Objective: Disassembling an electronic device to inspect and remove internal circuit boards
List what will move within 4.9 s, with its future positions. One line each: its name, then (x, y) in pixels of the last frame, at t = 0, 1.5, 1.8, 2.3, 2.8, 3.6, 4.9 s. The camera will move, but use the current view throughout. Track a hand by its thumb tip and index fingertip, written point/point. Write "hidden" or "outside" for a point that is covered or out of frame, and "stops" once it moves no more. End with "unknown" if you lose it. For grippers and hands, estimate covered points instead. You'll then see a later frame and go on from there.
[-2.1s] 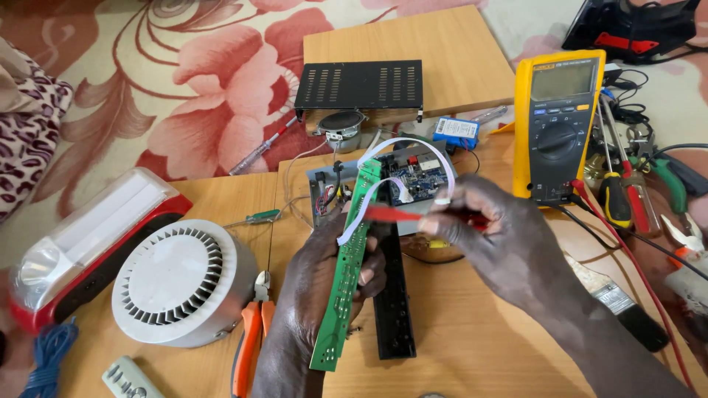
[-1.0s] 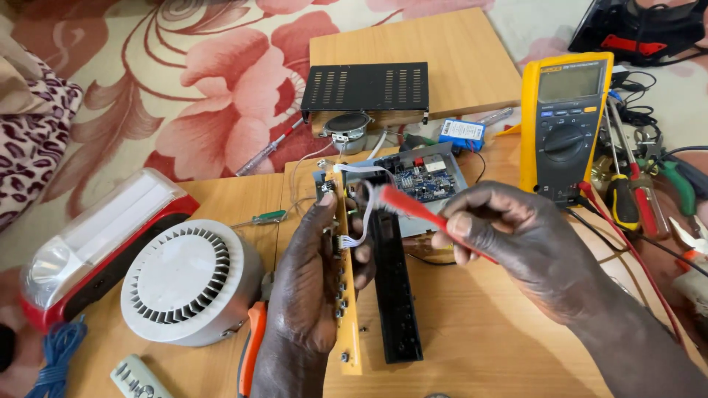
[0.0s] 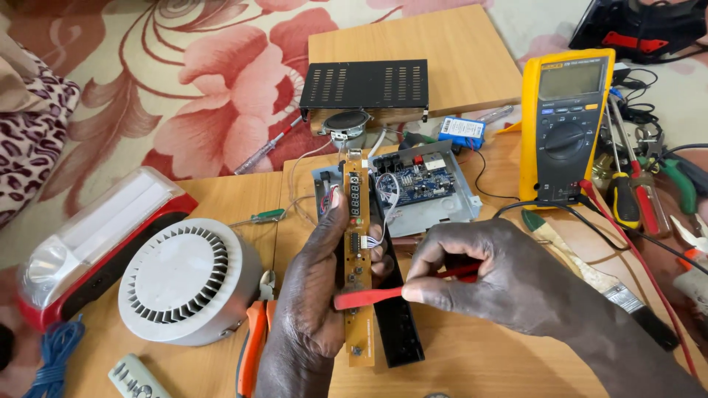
red toothbrush: (412, 289) (417, 259) (405, 253) (436, 229) (479, 186) (491, 185) (445, 205)
long narrow display circuit board: (356, 260) (349, 256) (352, 256) (367, 260) (373, 273) (386, 276) (384, 281)
left hand: (342, 195)/(359, 204) (327, 193)/(353, 196) (321, 195)/(347, 193) (348, 192)/(373, 202) (378, 207)/(406, 198) (417, 261)/(436, 203) (418, 225)/(425, 195)
right hand: (409, 286)/(415, 282) (416, 255)/(424, 252) (401, 250)/(410, 246) (436, 228)/(442, 221) (480, 179)/(491, 175) (482, 188)/(504, 180) (445, 201)/(460, 218)

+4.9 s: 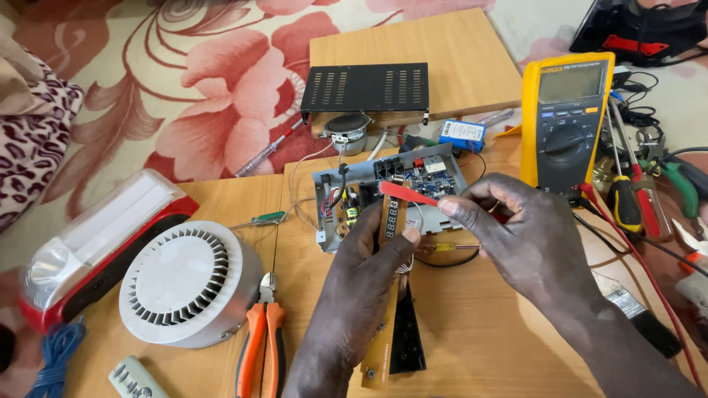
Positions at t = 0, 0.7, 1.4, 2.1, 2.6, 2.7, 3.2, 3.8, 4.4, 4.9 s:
red toothbrush: (446, 206) (446, 211) (454, 200) (464, 195) (459, 195) (446, 198) (455, 202) (482, 189) (449, 201) (447, 212)
long narrow display circuit board: (384, 282) (380, 276) (398, 285) (391, 281) (392, 285) (399, 288) (387, 282) (384, 274) (395, 287) (378, 286)
left hand: (418, 226)/(426, 196) (403, 221)/(413, 197) (421, 231)/(425, 228) (416, 229)/(425, 218) (424, 236)/(433, 228) (430, 241)/(436, 235) (410, 226)/(418, 210) (405, 224)/(413, 199) (420, 233)/(426, 226) (354, 195)/(404, 217)
right hand: (446, 202)/(460, 219) (446, 211)/(451, 229) (451, 201)/(474, 199) (467, 200)/(459, 198) (461, 198)/(456, 222) (452, 200)/(442, 208) (454, 207)/(447, 201) (479, 198)/(476, 192) (448, 206)/(442, 201) (450, 218)/(449, 222)

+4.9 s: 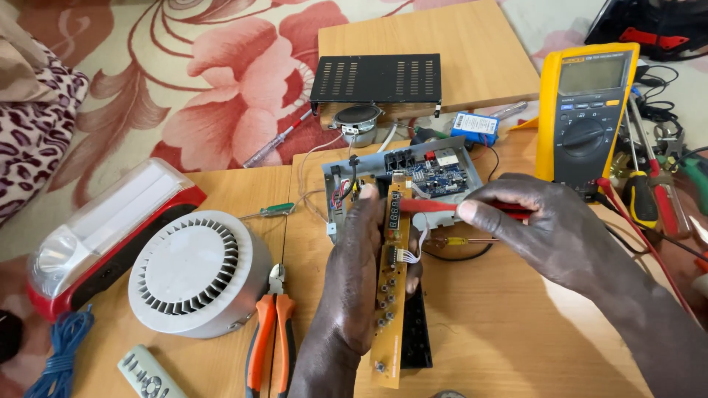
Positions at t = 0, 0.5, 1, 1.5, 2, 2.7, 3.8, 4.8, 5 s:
red toothbrush: (461, 208) (464, 241) (462, 233) (484, 206) (464, 226) (516, 173) (566, 234) stops
long narrow display circuit board: (392, 282) (388, 284) (383, 277) (391, 272) (394, 264) (371, 271) (398, 238) (454, 203) (467, 200)
left hand: (368, 188)/(419, 212) (342, 182)/(432, 197) (334, 182)/(418, 182) (336, 182)/(418, 210) (354, 183)/(437, 181) (350, 182)/(382, 180) (365, 183)/(383, 174) (335, 202)/(349, 205) (327, 197)/(351, 230)
right hand: (464, 213)/(462, 218) (463, 236)/(454, 244) (465, 238)/(458, 246) (477, 214)/(477, 214) (465, 230)/(476, 222) (519, 177)/(521, 174) (423, 256)/(411, 254) (462, 225)/(457, 222) (475, 227)/(465, 215)

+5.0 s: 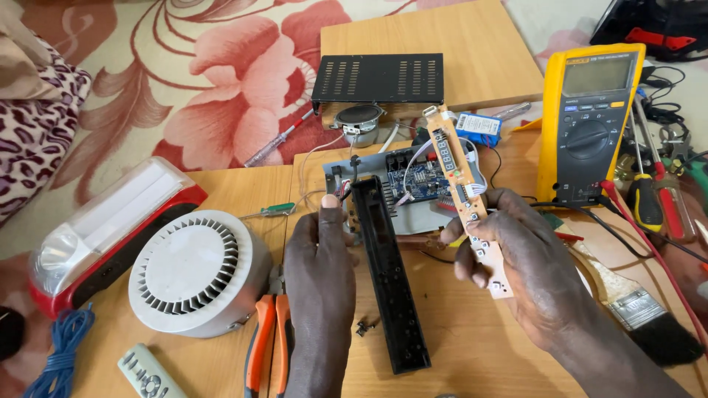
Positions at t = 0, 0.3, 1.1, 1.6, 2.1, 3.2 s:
long narrow display circuit board: (467, 201) (466, 201) (473, 196) (466, 201) (457, 194) (438, 239)
long black plastic front panel: (389, 272) (390, 271) (397, 269) (403, 267) (398, 264) (402, 270)
left hand: (327, 197)/(350, 230) (355, 211)/(352, 230) (403, 230)/(393, 223) (414, 223)/(421, 210) (357, 203)/(414, 198) (364, 196)/(437, 208)
right hand: (475, 228)/(465, 215) (478, 224)/(446, 209) (482, 221)/(465, 209) (471, 227)/(439, 208) (471, 208)/(457, 214) (431, 230)/(405, 215)

